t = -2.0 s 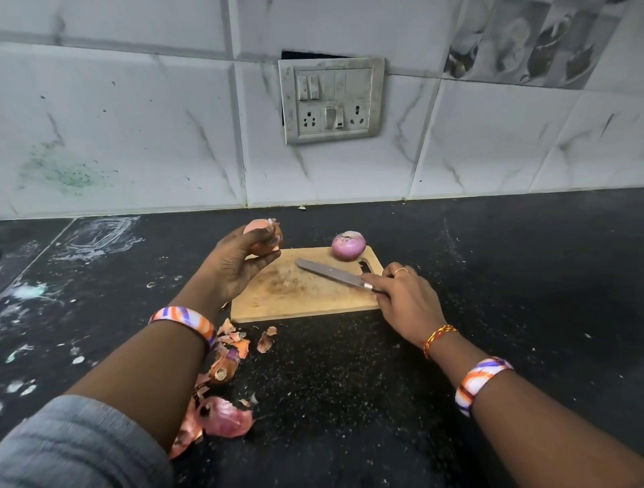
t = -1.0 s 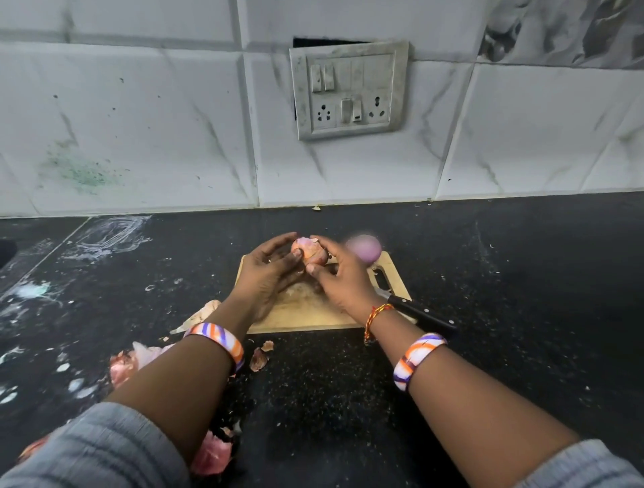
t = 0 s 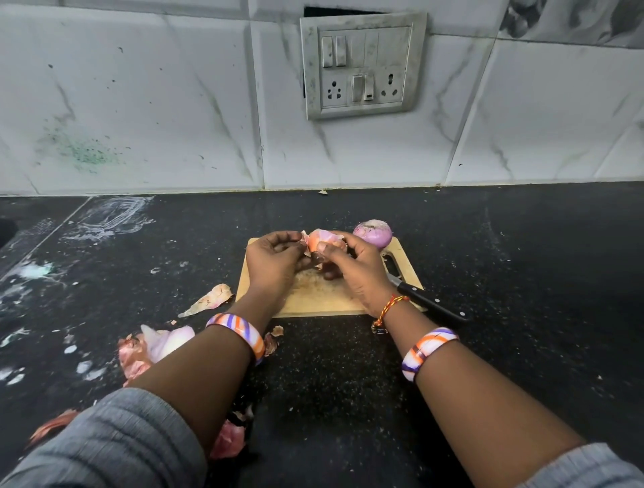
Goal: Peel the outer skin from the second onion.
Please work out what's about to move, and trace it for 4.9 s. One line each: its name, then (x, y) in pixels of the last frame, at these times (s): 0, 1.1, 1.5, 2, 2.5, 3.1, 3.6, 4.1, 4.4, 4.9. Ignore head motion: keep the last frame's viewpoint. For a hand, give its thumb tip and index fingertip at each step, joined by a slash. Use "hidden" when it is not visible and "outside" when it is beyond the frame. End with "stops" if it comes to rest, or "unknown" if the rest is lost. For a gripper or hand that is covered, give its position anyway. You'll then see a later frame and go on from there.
small onion with orange-brown skin: (324, 244) (330, 241) (326, 243) (326, 243) (326, 243) (324, 244) (327, 230) (331, 233) (336, 241) (333, 246)
left hand: (304, 245)/(303, 238) (316, 240)/(316, 236) (306, 245)/(313, 245) (306, 244)/(312, 242) (304, 241)/(310, 240) (298, 242)/(307, 247) (297, 241)/(299, 251) (312, 235)/(309, 234) (321, 243)/(320, 237) (315, 248)/(317, 255)
right hand: (319, 246)/(321, 234) (319, 252)/(327, 224) (316, 263)/(325, 228) (315, 259)/(323, 228) (317, 260)/(323, 228) (317, 262)/(322, 228) (335, 237)/(332, 223) (337, 241)/(333, 227) (330, 242)/(337, 231) (320, 247)/(332, 237)

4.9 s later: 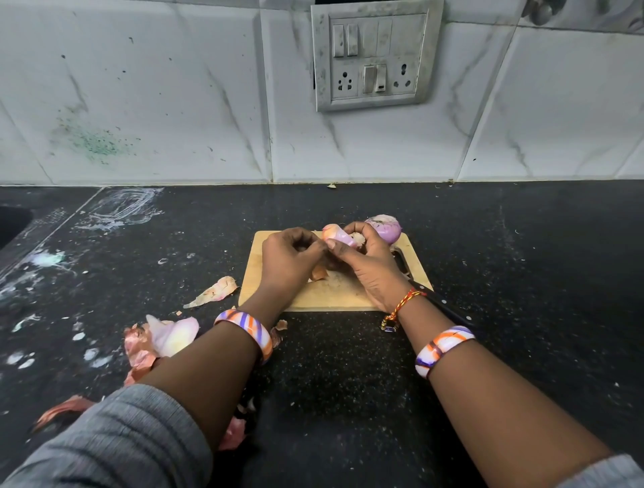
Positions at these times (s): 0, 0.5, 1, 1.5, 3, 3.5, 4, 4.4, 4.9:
small onion with orange-brown skin: (339, 240) (343, 240) (353, 225) (344, 240) (331, 243) (339, 238) (340, 237) (341, 237) (337, 241)
left hand: (322, 242)/(324, 250) (316, 241)/(317, 247) (327, 228)/(325, 230) (325, 239)/(330, 236) (305, 231)/(311, 231) (317, 234)/(320, 228) (328, 244)/(330, 225) (335, 238)/(323, 230) (306, 231)/(305, 233)
right hand: (326, 242)/(339, 232) (343, 231)/(339, 230) (356, 221)/(346, 215) (332, 248)/(333, 219) (336, 239)/(325, 224) (347, 230)/(340, 215) (337, 240)/(336, 218) (343, 232)/(340, 219) (339, 237)/(336, 222)

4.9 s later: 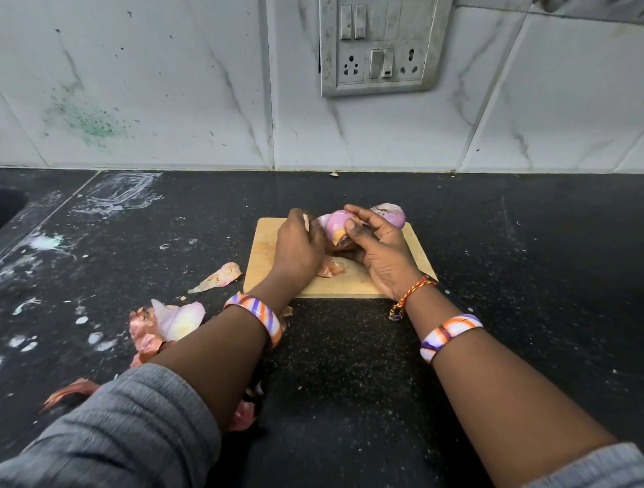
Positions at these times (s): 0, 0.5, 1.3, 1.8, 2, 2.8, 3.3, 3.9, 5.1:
small onion with orange-brown skin: (342, 228) (353, 220) (350, 224) (351, 226) (351, 226) (338, 230) (340, 233) (338, 229) (334, 232)
left hand: (312, 218)/(310, 220) (307, 231)/(317, 216) (332, 226)/(331, 233) (315, 226)/(314, 232) (313, 225)/(312, 219) (328, 228)/(326, 217) (325, 233)/(324, 221) (300, 222)/(308, 222) (310, 222)/(316, 222)
right hand: (344, 225)/(342, 209) (365, 211)/(361, 205) (356, 218)/(351, 203) (362, 217)/(357, 206) (363, 217)/(354, 212) (336, 247)/(341, 211) (331, 251)/(340, 217) (335, 250)/(341, 215) (323, 249)/(335, 216)

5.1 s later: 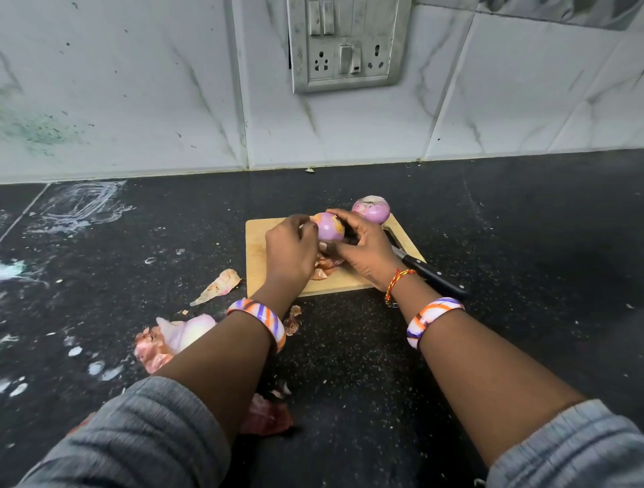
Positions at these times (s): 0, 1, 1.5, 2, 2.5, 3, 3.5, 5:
left hand: (304, 220)/(308, 220) (313, 232)/(307, 233) (290, 227)/(305, 224) (318, 230)/(313, 223) (321, 226)/(312, 212) (300, 222)/(304, 225) (292, 224)/(294, 223) (315, 231)/(311, 216)

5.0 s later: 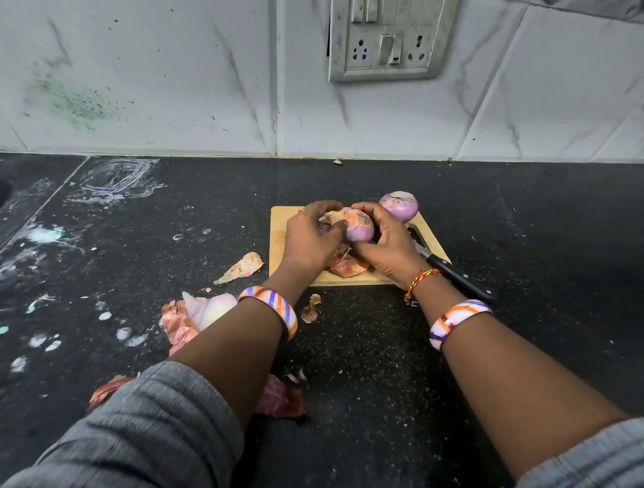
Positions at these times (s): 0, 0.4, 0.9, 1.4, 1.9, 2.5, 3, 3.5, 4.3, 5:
small onion with orange-brown skin: (356, 225) (354, 230) (356, 225) (359, 222) (360, 221) (365, 212) (366, 218) (358, 217) (407, 180) (366, 212)
handful of thin onion skins: (345, 263) (345, 263) (345, 263) (345, 263) (345, 263) (345, 263) (345, 263) (345, 263) (345, 263) (302, 223)
left hand: (340, 222)/(338, 207) (325, 224)/(335, 216) (355, 230)/(344, 206) (346, 224)/(340, 210) (344, 224)/(347, 190) (310, 221)/(326, 209) (355, 219)/(347, 206) (364, 229)/(350, 205) (326, 197)/(318, 195) (361, 270)/(357, 251)
right hand: (343, 244)/(347, 210) (352, 250)/(342, 212) (359, 248)/(354, 211) (351, 238)/(358, 204) (350, 234)/(356, 201) (360, 221)/(362, 203) (376, 208)/(358, 201) (380, 187)/(359, 236) (417, 171)/(410, 156) (351, 220)/(360, 185)

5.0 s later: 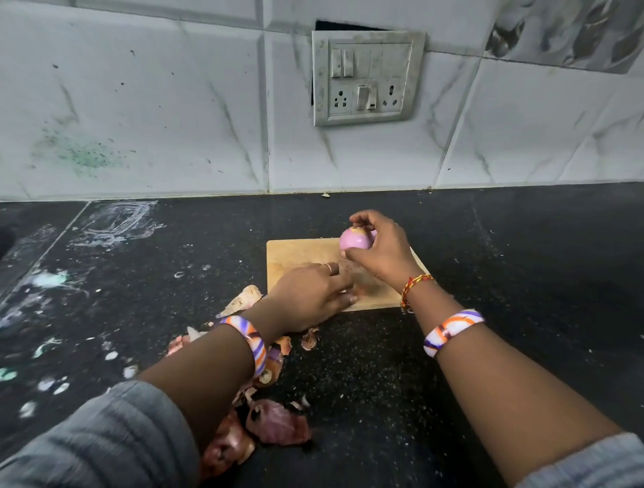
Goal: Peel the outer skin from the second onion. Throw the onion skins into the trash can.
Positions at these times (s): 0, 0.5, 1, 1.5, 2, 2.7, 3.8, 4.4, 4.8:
small onion with orange-brown skin: (356, 241) (313, 248) stops
handful of thin onion skins: (301, 258) (274, 235) (295, 251) (296, 268) (301, 282) hidden hidden hidden hidden
small pink piece of onion skin: (369, 246) (369, 246) (356, 240) (343, 256) (325, 276) hidden hidden hidden hidden
pile of reddish onion skins: (252, 402) (252, 402) (252, 402) (252, 402) (252, 402) (252, 402) (252, 402) (221, 444) (232, 478)
left hand: (355, 296)/(350, 279) (265, 244)/(284, 240) (289, 227)/(291, 243) (306, 245)/(308, 260) (305, 257)/(315, 275) (289, 232)/(298, 242) (229, 245)/(233, 247) (253, 341)/(248, 335) outside/(276, 359)
right hand: (343, 250)/(349, 218) (309, 254)/(304, 232) (354, 255)/(350, 248) (352, 261)/(349, 264) (334, 256)/(330, 253) (426, 284)/(412, 269) (337, 281)/(329, 276) (253, 373)/(257, 345) (279, 360)/(265, 346)

